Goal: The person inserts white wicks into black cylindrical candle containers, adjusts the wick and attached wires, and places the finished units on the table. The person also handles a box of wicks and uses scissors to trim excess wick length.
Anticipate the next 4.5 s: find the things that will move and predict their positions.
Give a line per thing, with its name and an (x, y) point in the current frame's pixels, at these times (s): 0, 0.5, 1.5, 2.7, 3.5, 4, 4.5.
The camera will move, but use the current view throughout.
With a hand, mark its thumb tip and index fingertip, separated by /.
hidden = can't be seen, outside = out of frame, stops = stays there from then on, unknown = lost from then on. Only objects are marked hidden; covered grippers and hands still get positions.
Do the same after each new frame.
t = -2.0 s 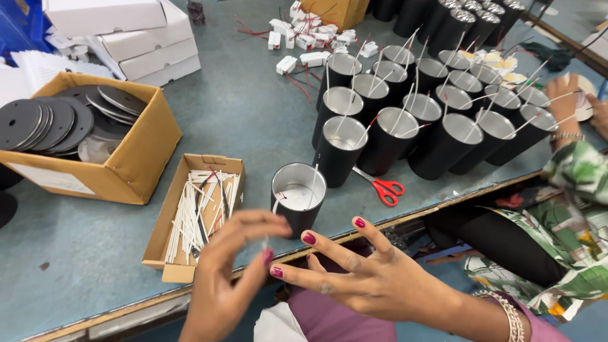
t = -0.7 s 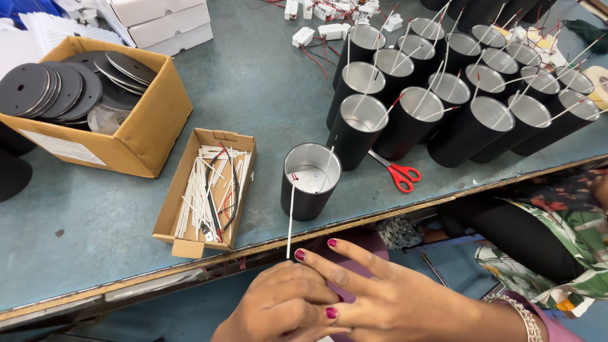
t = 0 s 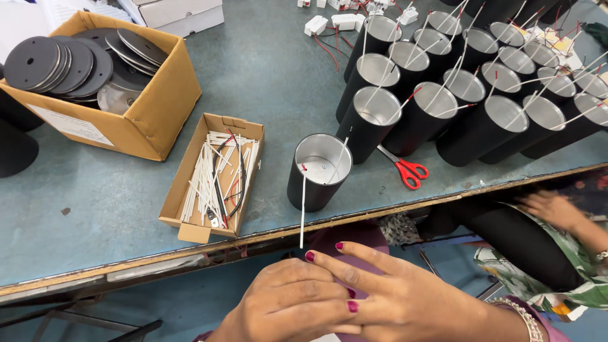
left hand: (346, 322)/(342, 304) (317, 296)/(297, 285) (347, 317)/(352, 307) (343, 335)/(339, 325) (339, 329)/(345, 302) (339, 322)/(333, 297) (342, 329)/(341, 310)
right hand: (338, 335)/(332, 312) (335, 310)/(317, 283) (381, 270)/(361, 237) (361, 311)/(357, 284) outside/(335, 341) outside/(354, 340) outside

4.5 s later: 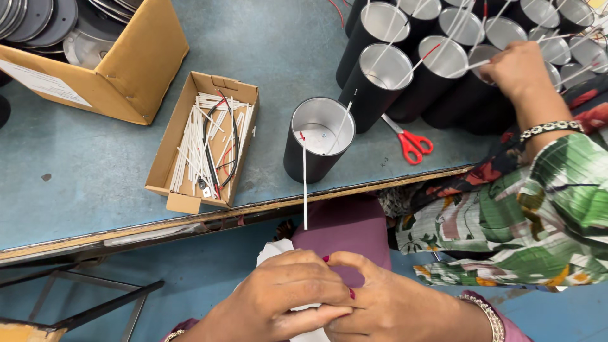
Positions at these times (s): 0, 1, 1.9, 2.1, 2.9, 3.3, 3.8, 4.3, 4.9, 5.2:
black cylindrical container: (319, 139) (319, 139) (319, 139) (319, 139) (330, 141) (337, 140) (337, 139) (335, 140) (336, 140) (334, 147)
thin white wick sleeve: (305, 187) (361, 135) (363, 121) (373, 111) (376, 95) (368, 90) (355, 97) (373, 86) (365, 86) (344, 88)
left hand: (337, 316)/(338, 298) (325, 276)/(322, 271) (308, 293)/(302, 287) (316, 239)/(325, 220) (306, 119)/(306, 110) (316, 120)/(317, 117) (320, 121)/(319, 123) (330, 115)/(323, 120) (328, 120)/(325, 121) (325, 119)/(327, 118)
right hand: (348, 333)/(354, 328) (343, 141)/(338, 131) (334, 131)/(331, 130) (340, 116)/(338, 116) (349, 102)/(344, 101) (341, 97)/(346, 99) (342, 108)/(339, 100) (341, 99)/(343, 100) (344, 101)/(349, 106) (329, 107)/(338, 114)

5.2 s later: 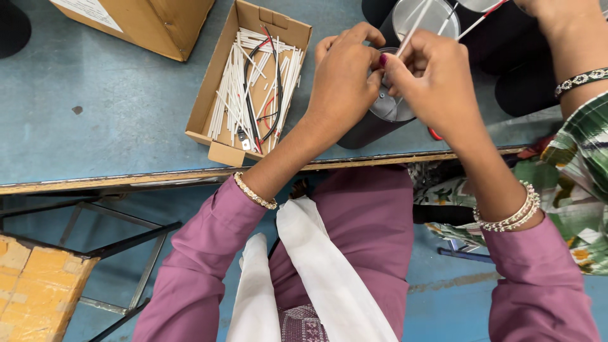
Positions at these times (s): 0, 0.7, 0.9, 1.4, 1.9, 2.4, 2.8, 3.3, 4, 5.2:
black cylindrical container: (382, 106) (378, 104) (383, 98) (382, 96) (370, 100) stops
thin white wick sleeve: (413, 30) (461, 47) (461, 23) (346, 152) (281, 158) (268, 82) hidden hidden (253, 157) (253, 157)
thin white wick sleeve: hidden hidden hidden hidden hidden hidden hidden hidden (207, 31) outside
left hand: (377, 72)/(378, 70) (380, 71)/(378, 73) (380, 72)/(379, 71) (395, 65)/(392, 57) (384, 54)/(382, 49) outside (243, 89)/(222, 80) (230, 80)/(229, 75) (217, 36)/(206, 40) (365, 54)/(374, 49)
right hand: (388, 55)/(397, 66) (390, 47)/(401, 54) (405, 37)/(418, 42) (346, 208)/(347, 205) (277, 190)/(265, 176) (277, 113)/(273, 89) (310, 162)/(296, 157) (315, 164)/(302, 160) (276, 155)/(273, 131) (408, 38)/(401, 38)

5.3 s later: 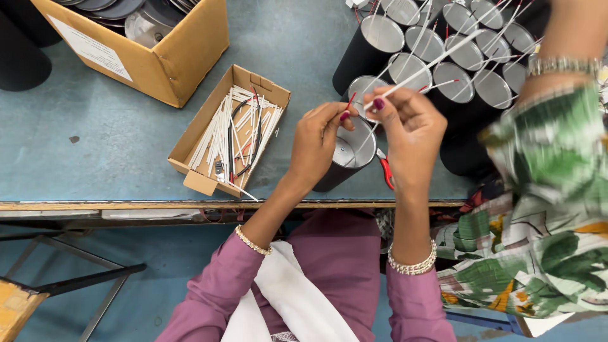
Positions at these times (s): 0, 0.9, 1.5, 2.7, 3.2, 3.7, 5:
black cylindrical container: (344, 156) (344, 156) (343, 153) (340, 157) (342, 152) (363, 170) (461, 152)
thin white wick sleeve: (420, 70) (393, 80) (365, 103) (342, 114) (336, 128) (360, 145) (485, 115)
left hand: (344, 113)/(352, 112) (350, 112)/(356, 108) (338, 134)/(338, 127) (324, 157)/(326, 132) (307, 158)/(304, 139) (311, 165)/(317, 155) (130, 113)/(120, 89)
right hand: (381, 97)/(378, 90) (361, 105)/(359, 96) (356, 109)/(349, 100) (335, 135)/(333, 131) (344, 172)/(380, 151) (330, 189)/(378, 172) unknown

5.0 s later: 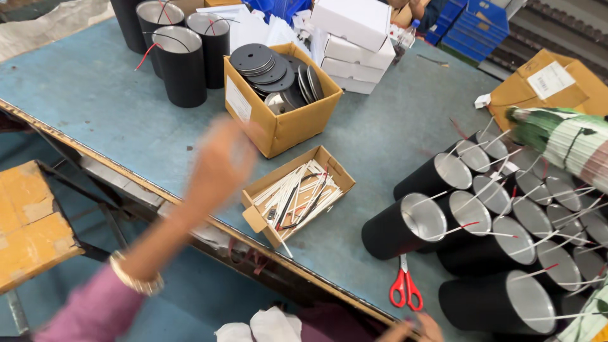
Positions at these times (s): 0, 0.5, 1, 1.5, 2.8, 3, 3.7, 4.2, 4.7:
black cylindrical container: (404, 226) (404, 226) (403, 221) (405, 189) (408, 176) stops
black cylindrical container: (181, 66) (191, 73) (192, 79) (193, 86) (284, 285) (358, 294) (367, 251) (372, 258) (372, 258)
black cylindrical container: (211, 48) (211, 48) (216, 51) (221, 54) (374, 226) (431, 268) (428, 239) stops
black cylindrical container: (161, 28) (161, 28) hidden hidden (283, 181) (368, 218) (381, 203) stops
left hand: (255, 154)/(259, 139) (193, 60)/(201, 36) unknown

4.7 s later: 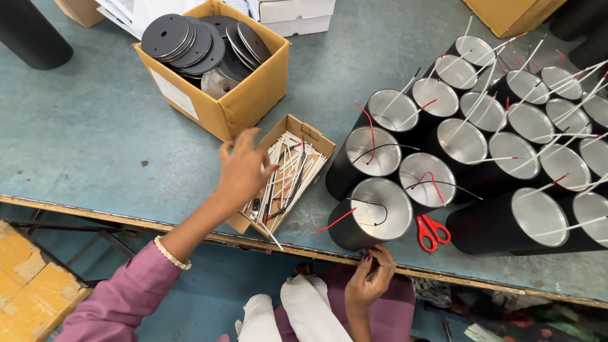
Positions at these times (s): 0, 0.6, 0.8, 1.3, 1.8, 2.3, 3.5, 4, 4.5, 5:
thin white wick sleeve: hidden (289, 163) (291, 141) (263, 134) hidden hidden (496, 219) (521, 158) (503, 141) (503, 156)
thin white wick sleeve: hidden hidden hidden hidden hidden hidden (418, 179) (428, 191) stops
left hand: (276, 171)/(265, 167) (280, 172)/(277, 171) (280, 160)/(277, 161) (266, 150)/(268, 149) (275, 180)/(265, 176) (276, 179)/(262, 172) (406, 192)/(392, 194) (415, 198)/(422, 184) stops
right hand: (367, 256)/(371, 250) (363, 255)/(367, 250) (362, 256)/(366, 250) (361, 256)/(366, 251) (361, 258)/(365, 253) (360, 260)/(365, 253) (453, 226)/(455, 217) (471, 173)/(473, 164) (459, 169)/(464, 159) (455, 178)/(459, 174)

